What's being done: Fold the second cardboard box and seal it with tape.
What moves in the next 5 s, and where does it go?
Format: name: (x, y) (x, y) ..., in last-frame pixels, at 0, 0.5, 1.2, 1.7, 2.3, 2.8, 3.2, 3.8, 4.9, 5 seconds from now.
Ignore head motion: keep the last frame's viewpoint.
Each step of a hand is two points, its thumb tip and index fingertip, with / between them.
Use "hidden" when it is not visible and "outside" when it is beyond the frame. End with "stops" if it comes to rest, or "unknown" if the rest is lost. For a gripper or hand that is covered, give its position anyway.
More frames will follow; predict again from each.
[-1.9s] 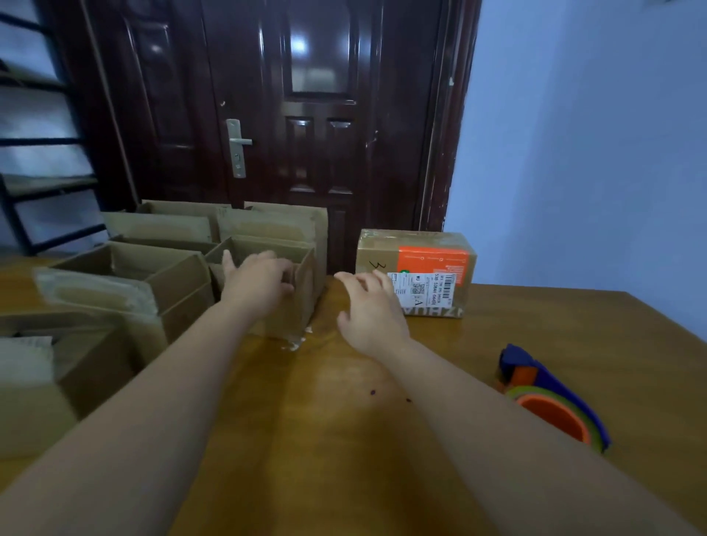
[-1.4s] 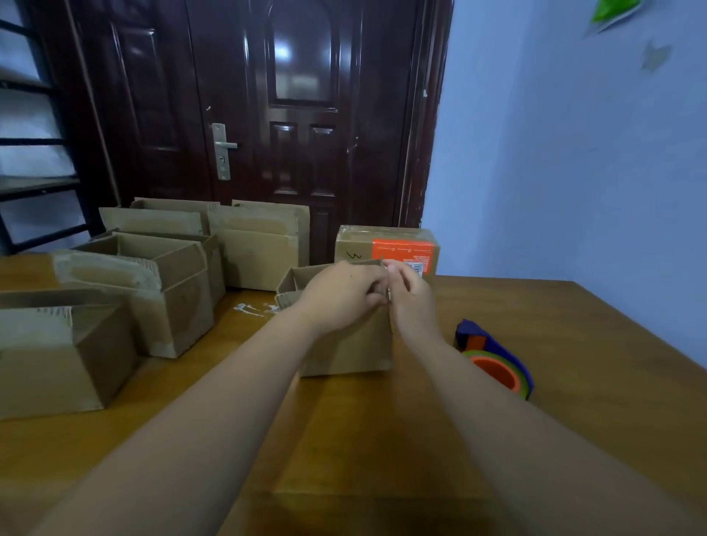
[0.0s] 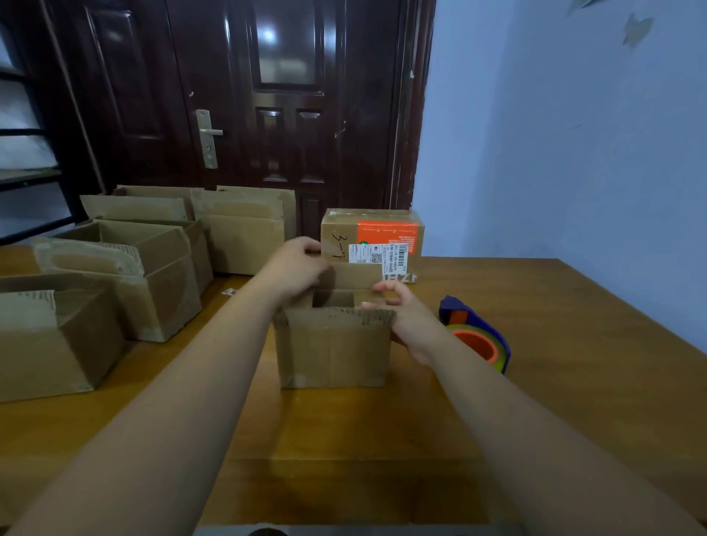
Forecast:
small plain cardboard box: (335, 334) (334, 333) (341, 336) (356, 335) (374, 333) (370, 334) (372, 335) stops
blue and orange tape dispenser with yellow roll: (475, 339) (475, 339) (475, 339) (463, 348) (466, 303) (434, 256) (413, 252) (411, 254) (395, 260) (393, 261)
left hand: (329, 259)/(326, 243) (250, 259)/(299, 248) (321, 294)/(323, 278) (366, 304)/(351, 294) (383, 303)/(369, 295) (382, 306)/(370, 297) (368, 296)/(368, 297) (397, 244)/(380, 240) (331, 275)/(339, 276) (328, 275)/(338, 278)
right hand: (357, 305)/(365, 289) (406, 261)/(357, 287) (375, 297)/(360, 293) (457, 303)/(458, 277) (469, 318)/(466, 311) (434, 244)/(427, 239) (402, 235)/(414, 203) (393, 249)/(400, 202) (380, 253)/(376, 206) (378, 254)/(374, 208)

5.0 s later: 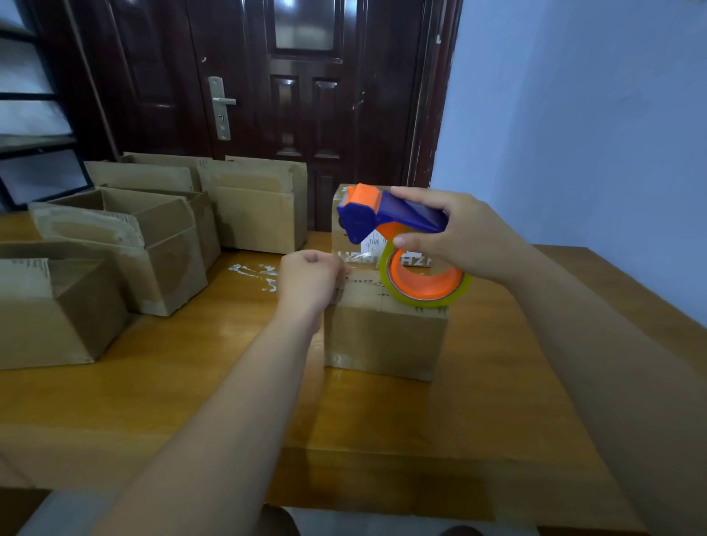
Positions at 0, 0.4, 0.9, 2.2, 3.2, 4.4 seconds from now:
blue and orange tape dispenser with yellow roll: (409, 243) (409, 248) (389, 243) (403, 243) (429, 246) (492, 296)
left hand: (337, 255)/(348, 259) (333, 252)/(340, 257) (324, 278)/(328, 279) (342, 288)/(316, 273) (400, 298)/(360, 263) (403, 299)/(367, 267)
right hand: (393, 234)/(391, 182) (393, 240)/(391, 191) (380, 233)/(382, 185) (399, 228)/(413, 188) (417, 242)/(410, 191) (478, 289)/(473, 244)

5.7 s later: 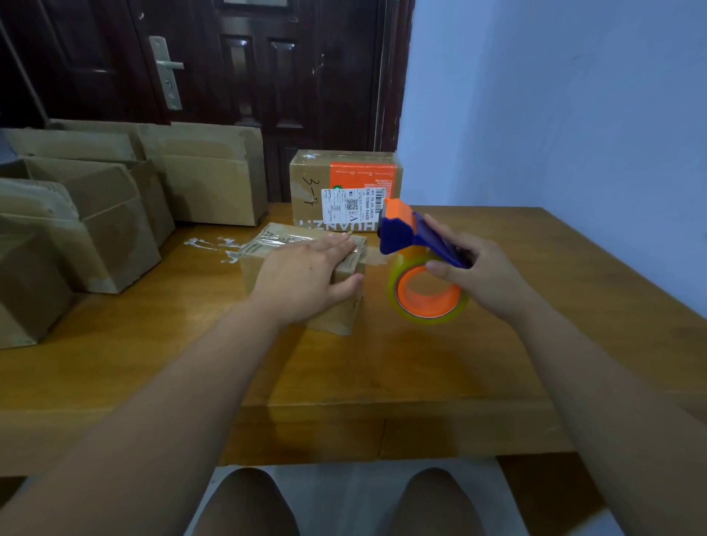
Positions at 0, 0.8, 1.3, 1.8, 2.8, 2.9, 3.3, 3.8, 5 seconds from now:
small plain cardboard box: (304, 276) (300, 278) (299, 278) (297, 277) (302, 273) (303, 273) (326, 270) (340, 270) (330, 271)
blue and orange tape dispenser with yellow roll: (423, 263) (441, 280) (440, 291) (433, 271) (450, 302) (457, 289) (452, 269) (440, 260) (427, 208)
left hand: (364, 270)/(358, 228) (357, 269)/(351, 227) (356, 266)/(351, 223) (365, 299)/(361, 246) (366, 258)/(358, 237) (358, 258)/(359, 238) (360, 267)/(363, 235) (361, 272)/(369, 239) (397, 189)/(399, 202)
right hand: (422, 266)/(420, 215) (435, 280)/(429, 232) (429, 281)/(418, 241) (398, 257)/(380, 233) (455, 285)/(415, 299) (468, 276)/(425, 285) (460, 251)/(434, 258) (450, 242)/(423, 247) (425, 218)/(444, 152)

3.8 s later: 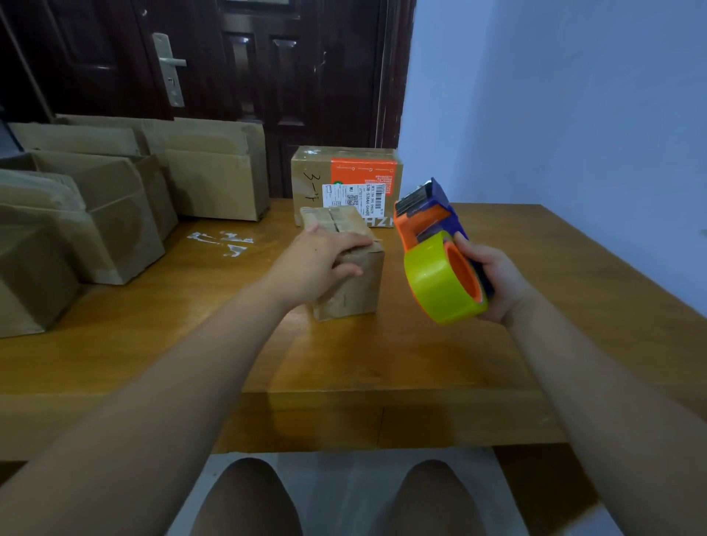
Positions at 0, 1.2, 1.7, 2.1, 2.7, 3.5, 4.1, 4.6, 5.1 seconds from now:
small plain cardboard box: (342, 263) (333, 260) (333, 260) (333, 260) (333, 260) (333, 260) (333, 260) (326, 256) (333, 256)
blue and orange tape dispenser with yellow roll: (440, 254) (427, 201) (416, 214) (412, 216) (401, 237) (409, 255) (410, 260) (397, 262) (422, 257)
left hand: (363, 266)/(371, 234) (398, 183)/(400, 196) (347, 207)/(363, 211) (312, 194)/(333, 210) (274, 231)/(291, 247) (282, 238)/(296, 266) (282, 274)/(275, 243) (351, 265)/(346, 224) (342, 251)/(339, 240)
right hand: (449, 236)/(423, 242) (425, 211)/(443, 147) (409, 233)/(417, 158) (404, 236)/(407, 172) (396, 247)/(393, 190) (406, 257)/(399, 212) (401, 259)/(400, 217) (389, 253)/(394, 219) (411, 261)/(402, 211)

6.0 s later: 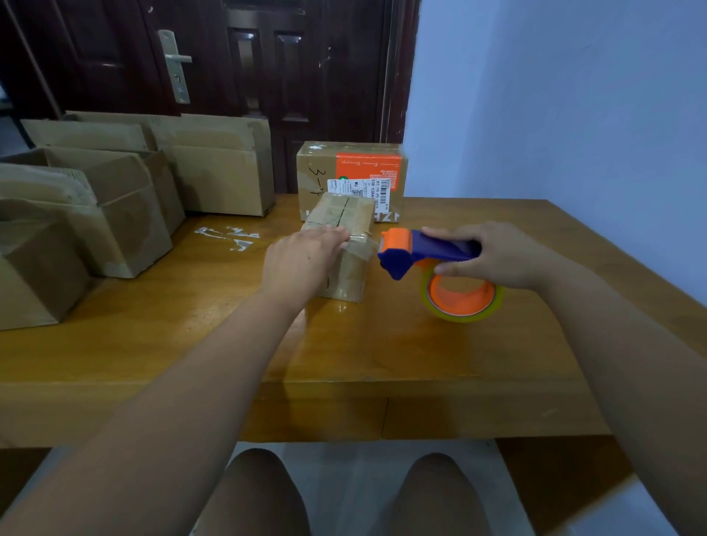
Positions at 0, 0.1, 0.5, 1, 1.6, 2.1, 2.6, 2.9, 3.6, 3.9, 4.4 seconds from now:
blue and orange tape dispenser with yellow roll: (446, 270) (445, 265) (442, 247) (444, 309) (443, 274) (441, 277) (426, 275) stops
left hand: (342, 239)/(343, 229) (341, 238)/(344, 227) (374, 269)/(375, 227) (389, 291)/(377, 244) (355, 250)/(373, 214) (348, 240)/(362, 220) (351, 242)/(361, 212) (339, 256)/(350, 211) (310, 247)/(308, 240) (312, 246)/(311, 234) (320, 220)/(328, 219)
right hand: (431, 267)/(417, 224) (426, 260)/(409, 224) (410, 242)/(394, 222) (432, 293)/(432, 305) (442, 260)/(439, 273) (439, 256)/(454, 262) (381, 259)/(378, 238) (391, 236)/(372, 208) (369, 247)/(360, 230) (364, 245)/(360, 230) (363, 218)/(366, 238)

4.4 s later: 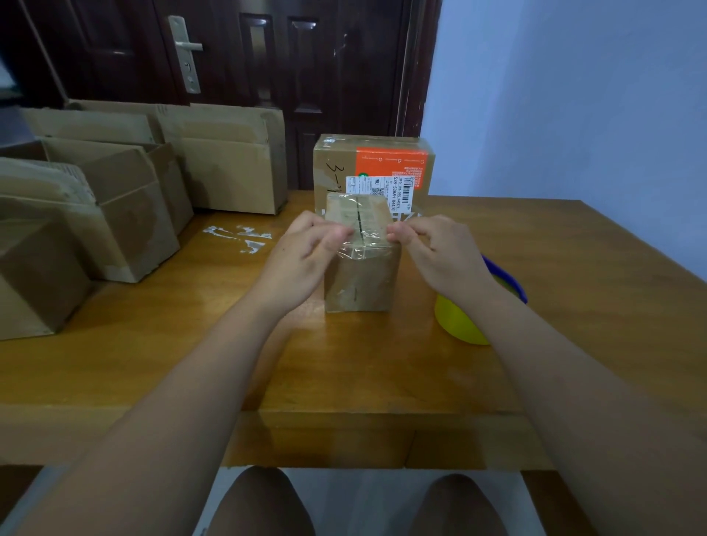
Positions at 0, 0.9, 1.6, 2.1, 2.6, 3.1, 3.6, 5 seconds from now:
small plain cardboard box: (360, 254) (361, 254) (357, 257) (346, 271) (362, 272) (366, 261) (371, 258) (390, 271)
blue and orange tape dispenser with yellow roll: (475, 309) (475, 309) (475, 309) (475, 309) (482, 295) (499, 259) (504, 253) (531, 232)
left hand: (345, 225)/(352, 223) (352, 260)/(355, 227) (345, 252)/(352, 226) (332, 233)/(336, 208) (360, 220)/(351, 221) (390, 267)/(380, 228) (405, 197)/(406, 189) (398, 207)/(374, 191)
right hand: (392, 223)/(394, 244) (381, 263)/(374, 225) (383, 241)/(369, 223) (362, 253)/(358, 250) (481, 291)/(489, 257) (490, 285)/(481, 269) (471, 268)/(473, 246) (478, 255)/(508, 193)

